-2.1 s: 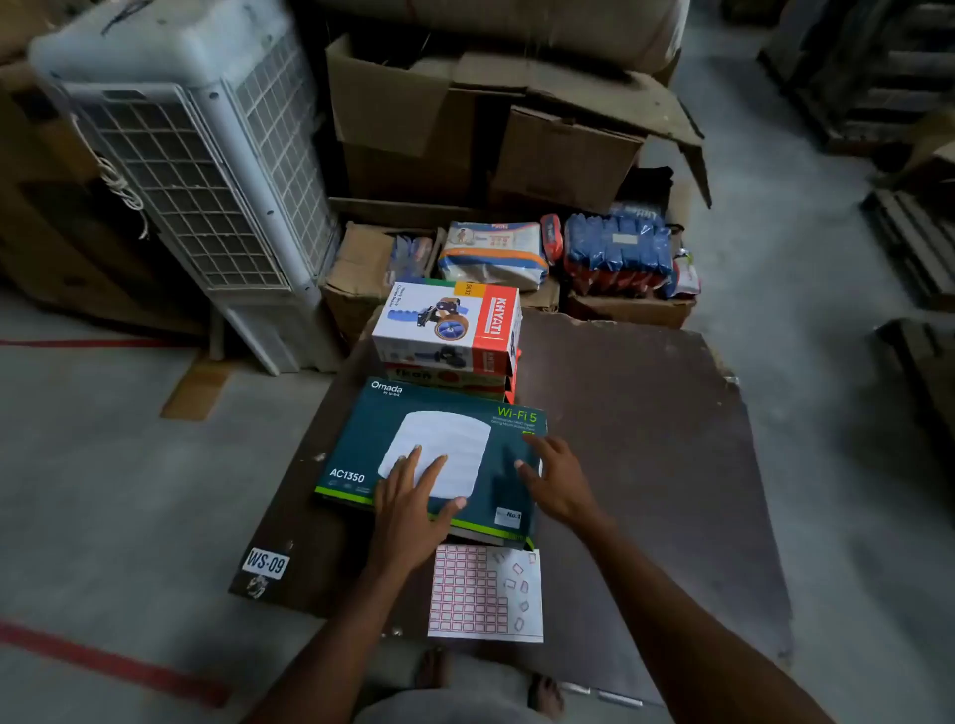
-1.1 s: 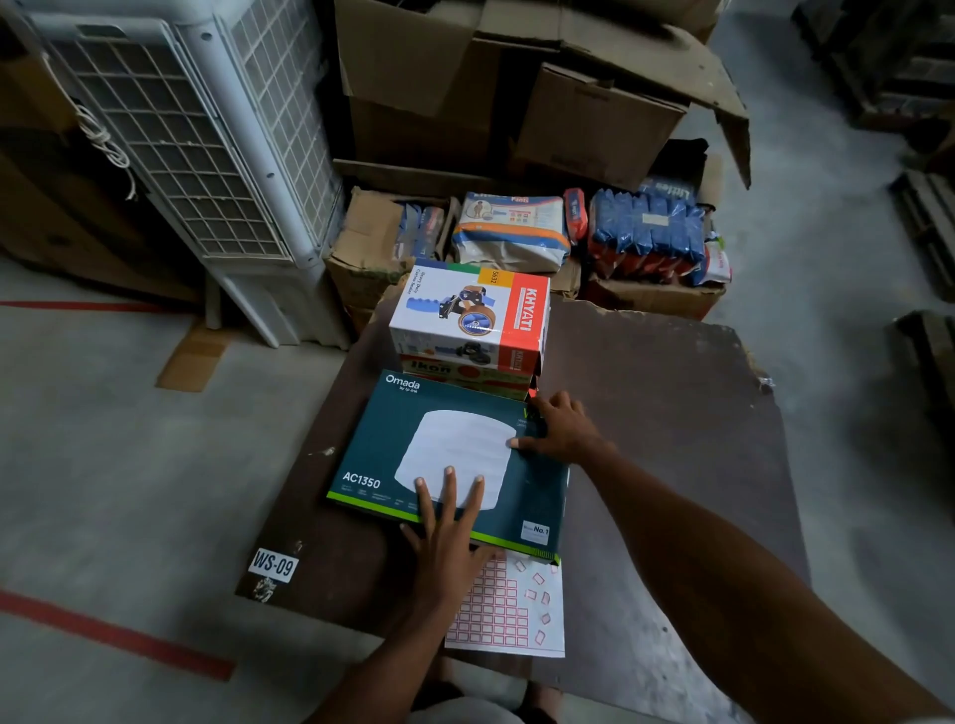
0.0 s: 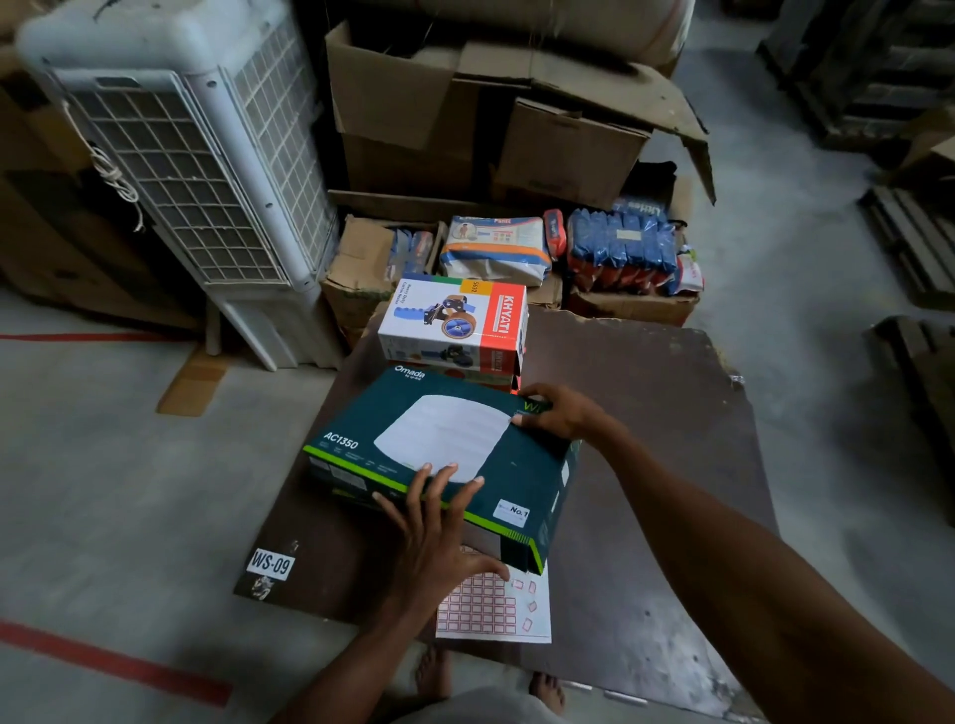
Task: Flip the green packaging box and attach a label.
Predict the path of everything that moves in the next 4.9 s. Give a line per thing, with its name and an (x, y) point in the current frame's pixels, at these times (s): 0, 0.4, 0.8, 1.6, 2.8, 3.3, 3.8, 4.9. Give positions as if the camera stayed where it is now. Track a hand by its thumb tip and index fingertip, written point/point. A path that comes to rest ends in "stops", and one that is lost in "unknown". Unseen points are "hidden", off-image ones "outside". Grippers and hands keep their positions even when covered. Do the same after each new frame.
green Omada Wi-Fi box: (445, 448) (465, 438) (546, 384) (701, 477) (711, 489) (704, 478) stops
white sheet of red-bordered labels: (494, 602) (494, 602) (494, 602) (494, 602) (494, 602) (497, 593) (494, 593) (516, 605)
left hand: (519, 577)/(481, 480) (498, 472)/(455, 410) (484, 356)/(461, 320) (685, 426)/(704, 381) (704, 435)/(738, 404) (705, 435)/(733, 405) (705, 443)/(733, 413) (703, 447)/(736, 411)
right hand: (512, 417)/(521, 394) (541, 368)/(538, 383) (617, 392)/(612, 316) (724, 444)/(735, 392) (734, 486)/(745, 459) (537, 620)/(536, 623) (529, 619)/(532, 613) (686, 508)/(674, 504)

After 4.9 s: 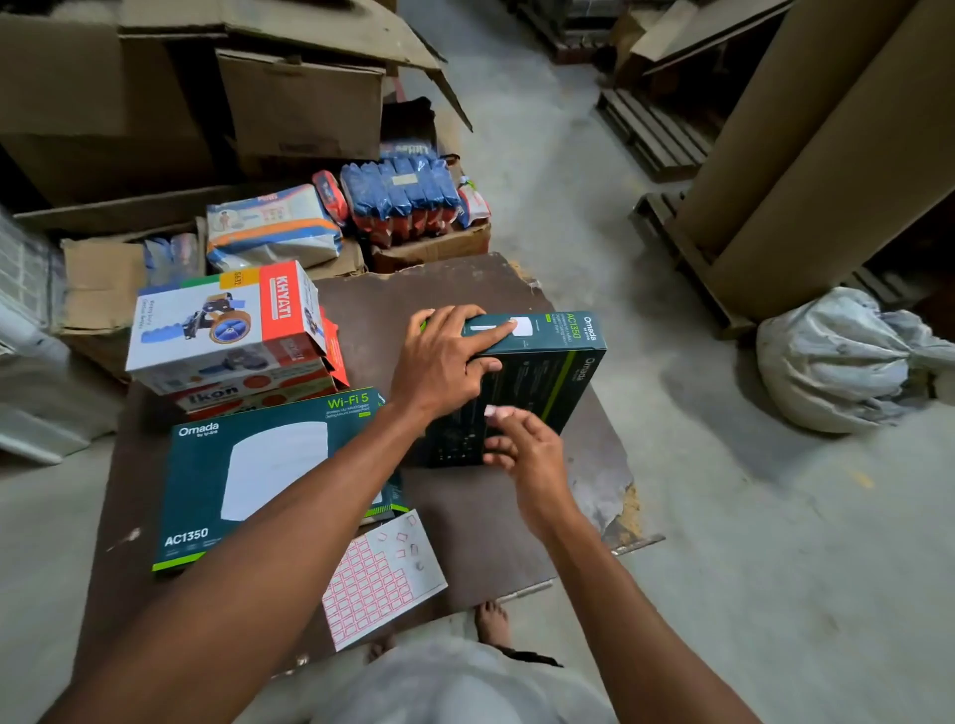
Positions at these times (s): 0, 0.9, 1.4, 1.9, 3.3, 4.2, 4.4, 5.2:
green Omada Wi-Fi box: (504, 385) (504, 387) (504, 386) (505, 386) (501, 394) (507, 384) (507, 385) (533, 386)
small red-bordered label: (491, 411) (517, 350) (516, 347) (518, 344) (516, 346) hidden hidden hidden
left hand: (492, 358)/(505, 315) (488, 353)/(503, 313) (488, 354)/(503, 311) (490, 352)/(503, 310) (492, 356)/(500, 312) (477, 391)/(404, 330) (473, 397)/(427, 348) (525, 378)/(543, 337)
right hand: (495, 417)/(487, 417) (513, 353)/(515, 356) (513, 348)/(515, 355) (521, 349)/(526, 386) (522, 353)/(520, 341) (510, 357)/(490, 302) (516, 356)/(492, 302) (620, 410)/(628, 353)

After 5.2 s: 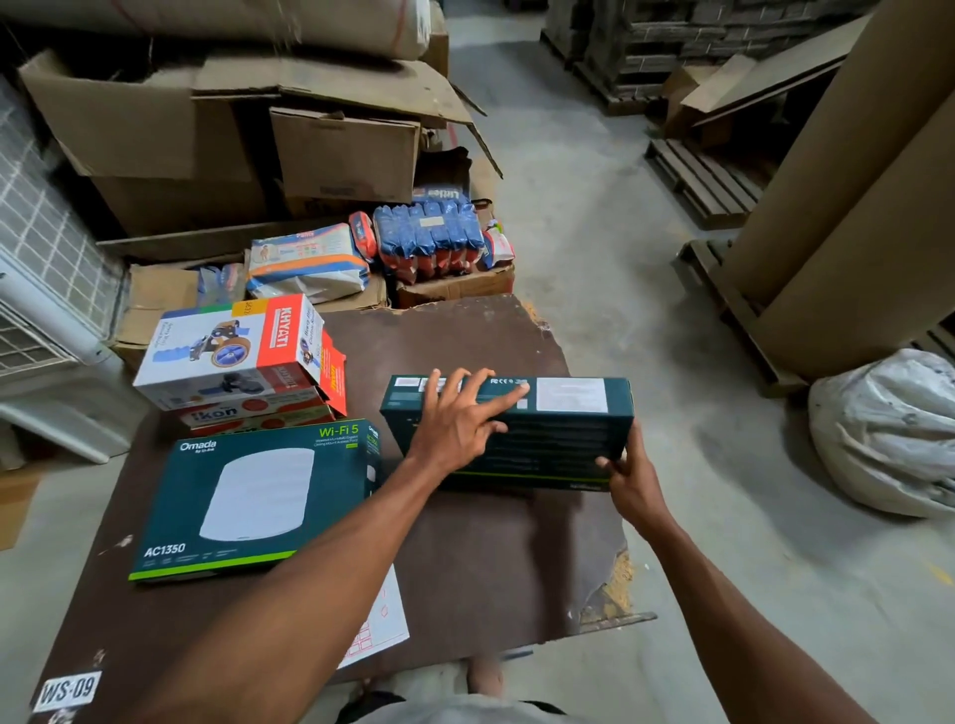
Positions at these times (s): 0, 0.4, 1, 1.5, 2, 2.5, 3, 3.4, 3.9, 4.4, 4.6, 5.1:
green Omada Wi-Fi box: (510, 433) (516, 450) (513, 451) (504, 422) (512, 415) (522, 418) stops
white sheet of red-bordered labels: (372, 616) (372, 616) (372, 616) (372, 616) (372, 616) (372, 616) (372, 616) (372, 616) (352, 624) (355, 622) (353, 623) (344, 639)
left hand: (500, 424)/(520, 383) (512, 449)/(529, 405) (461, 453)/(463, 403) (428, 414)/(404, 366) (493, 375)/(494, 331) (514, 374)/(518, 334) (496, 375)/(522, 340) (493, 377)/(522, 344) (494, 382)/(523, 348) stops
right hand: (605, 467)/(616, 406) (574, 447)/(599, 391) (491, 451)/(482, 397) (528, 415)/(529, 359) (555, 426)/(573, 377) (548, 381)/(546, 344) (527, 404)/(529, 381) (418, 586)/(408, 582) (382, 612)/(386, 592) (383, 612)/(385, 591) (388, 612)/(386, 592) (393, 613)/(389, 588)

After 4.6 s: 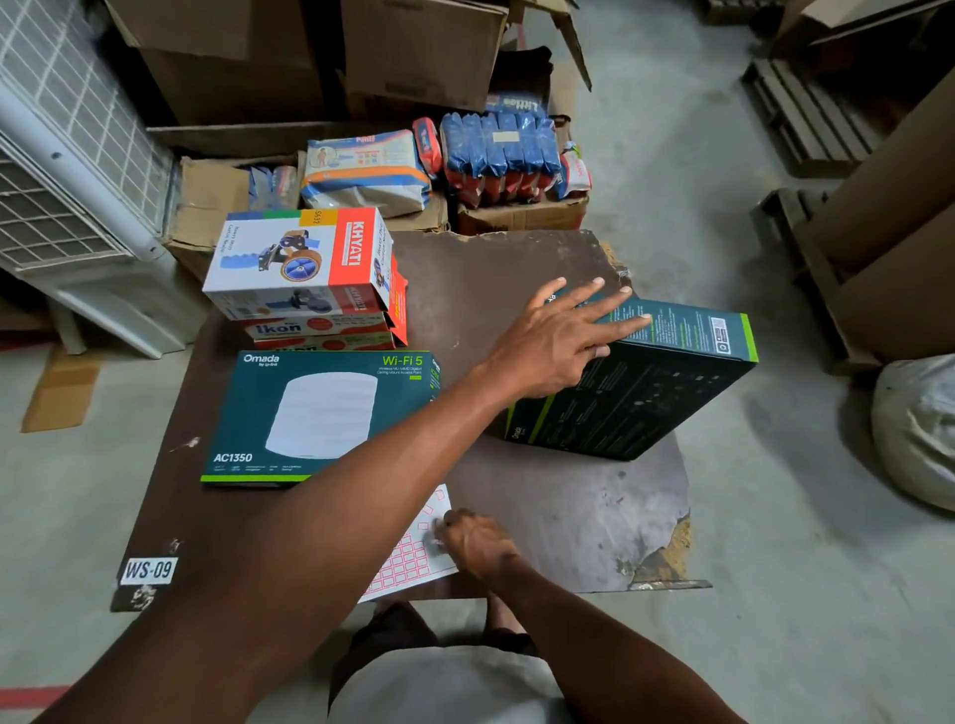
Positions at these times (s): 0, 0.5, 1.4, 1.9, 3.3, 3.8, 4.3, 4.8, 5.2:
white sheet of red-bordered labels: (409, 548) (403, 560) (450, 578) stops
small red-bordered label: hidden hidden (454, 521) (596, 387) (652, 331) (652, 329) (647, 327) (646, 324) hidden
left hand: (600, 345)/(641, 309) (601, 336)/(641, 301) (607, 338)/(643, 302) (606, 328)/(643, 292) (605, 332)/(641, 295) (606, 332)/(641, 293) (605, 329)/(639, 289) (604, 331)/(630, 283) (587, 353)/(554, 267)
right hand: (444, 544)/(442, 524) (449, 545)/(444, 520) (451, 523)/(456, 527) (598, 393)/(597, 394) (655, 332)/(664, 330) (663, 337)/(667, 319) (656, 336)/(659, 320) (631, 339)/(656, 282) (619, 349)/(626, 270)

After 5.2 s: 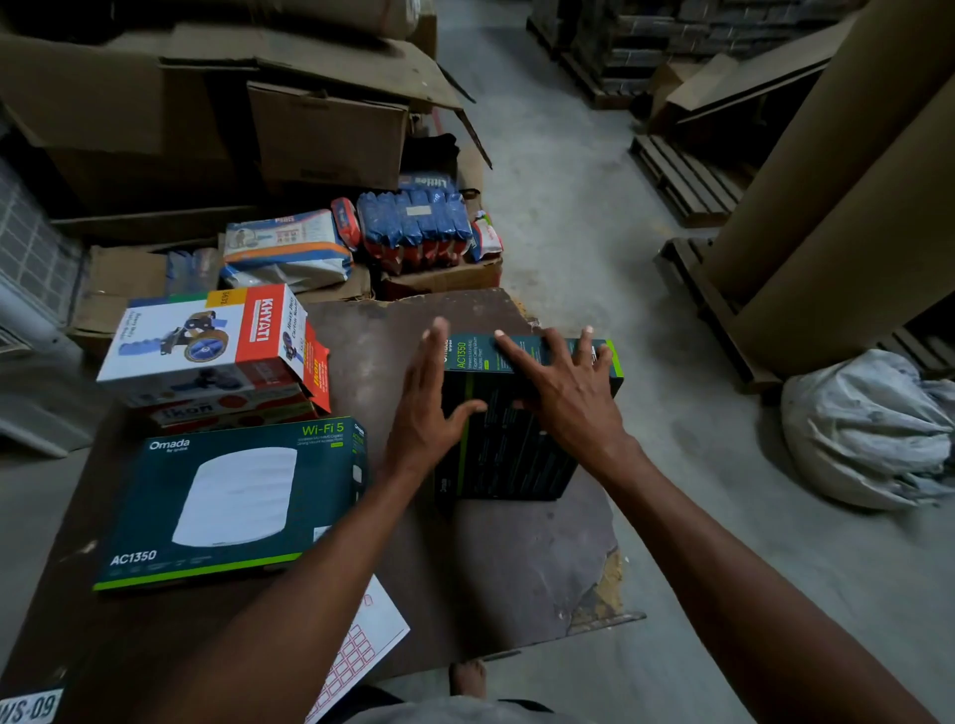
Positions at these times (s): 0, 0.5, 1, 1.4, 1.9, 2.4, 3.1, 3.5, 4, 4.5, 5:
green Omada Wi-Fi box: (519, 419) (527, 423) (501, 422) (521, 442) (521, 460) (519, 489) (508, 477) (509, 456) stops
left hand: (484, 402)/(442, 328) (467, 466)/(442, 403) (489, 418)/(487, 373) (513, 449)/(529, 394) (497, 470)/(469, 395) (449, 481)/(440, 459) (459, 514)/(445, 470) (450, 501)/(451, 452) stops
right hand: (512, 395)/(505, 325) (532, 404)/(513, 344) (604, 431)/(610, 355) (610, 417)/(621, 397) (612, 420)/(614, 431) (612, 454)/(605, 455) (562, 490)/(579, 446) (559, 478)/(575, 432) (561, 465)/(574, 416) stops

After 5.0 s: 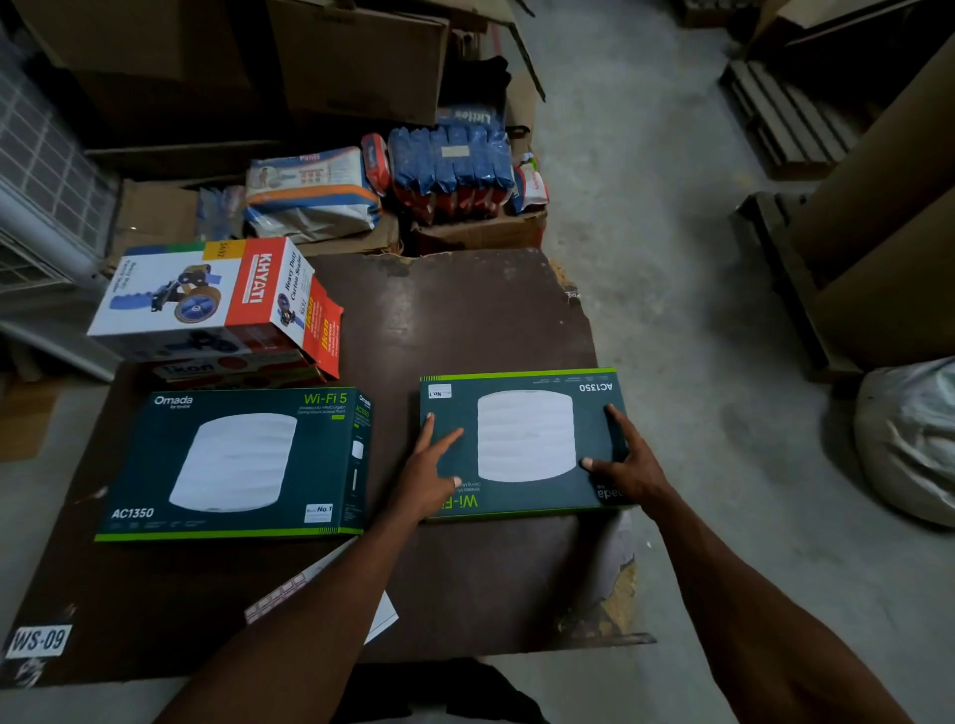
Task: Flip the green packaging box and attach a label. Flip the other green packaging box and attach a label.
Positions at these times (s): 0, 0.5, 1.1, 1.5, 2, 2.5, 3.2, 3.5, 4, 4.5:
green Omada Wi-Fi box: (233, 461) (233, 461) (233, 461) (235, 464) (252, 460) (247, 463) (237, 466) (195, 460) (164, 460) (208, 451)
left hand: (453, 483)/(460, 430) (455, 483)/(461, 432) (392, 504)/(375, 460) (273, 539)/(258, 500) (198, 557)/(187, 497) (238, 548)/(224, 482) (297, 556)/(318, 494) (233, 536)/(249, 483) (50, 454)/(94, 423) outside/(39, 397)
right hand: (578, 466)/(606, 411) (577, 466)/(605, 410) (452, 499)/(449, 450) (337, 526)/(332, 481) (270, 570)/(257, 487) (273, 464)/(297, 415) (306, 440)/(307, 407) (288, 415)/(291, 402) (229, 361)/(235, 360) (206, 411)/(170, 347)

